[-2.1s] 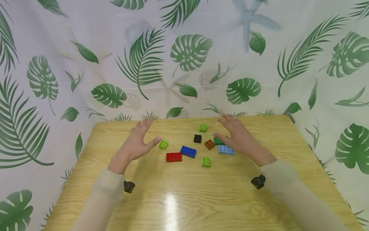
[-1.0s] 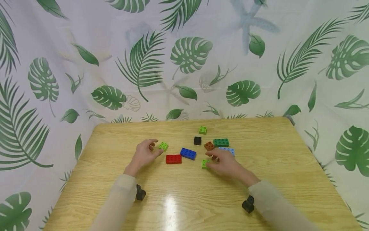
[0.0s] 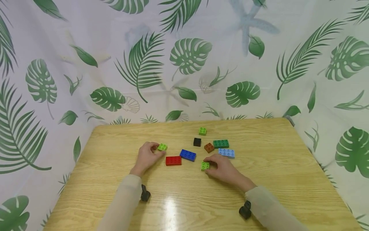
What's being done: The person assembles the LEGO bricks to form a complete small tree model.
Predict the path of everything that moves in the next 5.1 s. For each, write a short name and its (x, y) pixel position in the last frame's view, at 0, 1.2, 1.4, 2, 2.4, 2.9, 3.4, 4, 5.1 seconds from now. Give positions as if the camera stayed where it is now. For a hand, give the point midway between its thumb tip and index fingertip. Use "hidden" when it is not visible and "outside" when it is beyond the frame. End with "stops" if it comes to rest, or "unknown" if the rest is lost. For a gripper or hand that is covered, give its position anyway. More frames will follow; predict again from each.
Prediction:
lime green square brick: (163, 148) (186, 155) (190, 158) (199, 164) (200, 165) stops
left hand: (170, 146) (191, 153) (195, 156) (203, 161) (204, 162) (205, 163) stops

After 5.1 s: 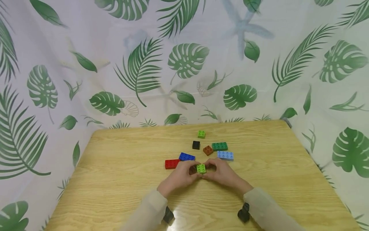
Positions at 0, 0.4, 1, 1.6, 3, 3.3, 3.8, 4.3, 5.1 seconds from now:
lime green square brick: (201, 134) (201, 134) (201, 134) (201, 134) (202, 135) (202, 140) (202, 151) (202, 161) (202, 166)
right hand: (206, 167) (208, 163) (211, 138) (207, 132) (207, 134) (208, 139) (207, 149) (207, 158) (206, 163)

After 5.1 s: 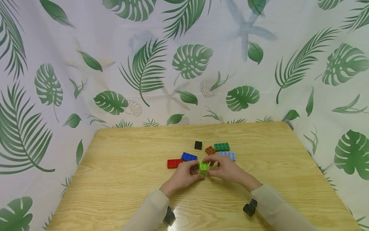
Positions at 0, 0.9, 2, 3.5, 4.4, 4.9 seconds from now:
left hand: (208, 166) (208, 167) (208, 167) (185, 159) (185, 160) (188, 158)

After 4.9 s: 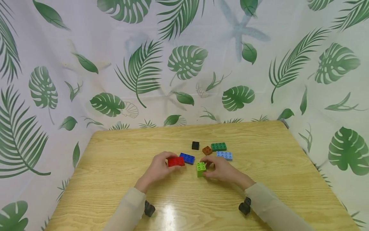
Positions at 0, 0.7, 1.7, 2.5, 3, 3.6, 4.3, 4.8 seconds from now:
red rectangular brick: (176, 162) (188, 163) (192, 165) stops
left hand: (185, 159) (198, 160) (201, 162) stops
right hand: (206, 164) (206, 164) (206, 164) (205, 164) (206, 164) (208, 163) (225, 151) (226, 152)

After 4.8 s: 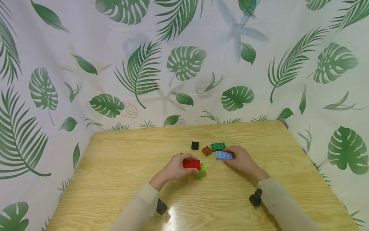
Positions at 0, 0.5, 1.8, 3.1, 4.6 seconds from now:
light blue rectangular brick: (224, 155) (222, 155) (210, 161) stops
right hand: (226, 152) (224, 152) (212, 158) (211, 160) (210, 161)

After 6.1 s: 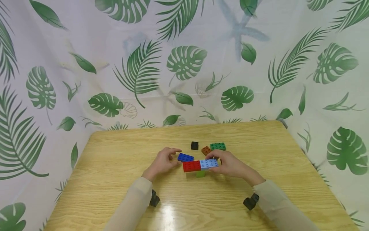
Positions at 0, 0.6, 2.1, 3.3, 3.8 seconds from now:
dark blue rectangular brick: (186, 158) (185, 157) (194, 161) stops
left hand: (188, 153) (187, 155) (195, 158) (205, 158) (206, 159)

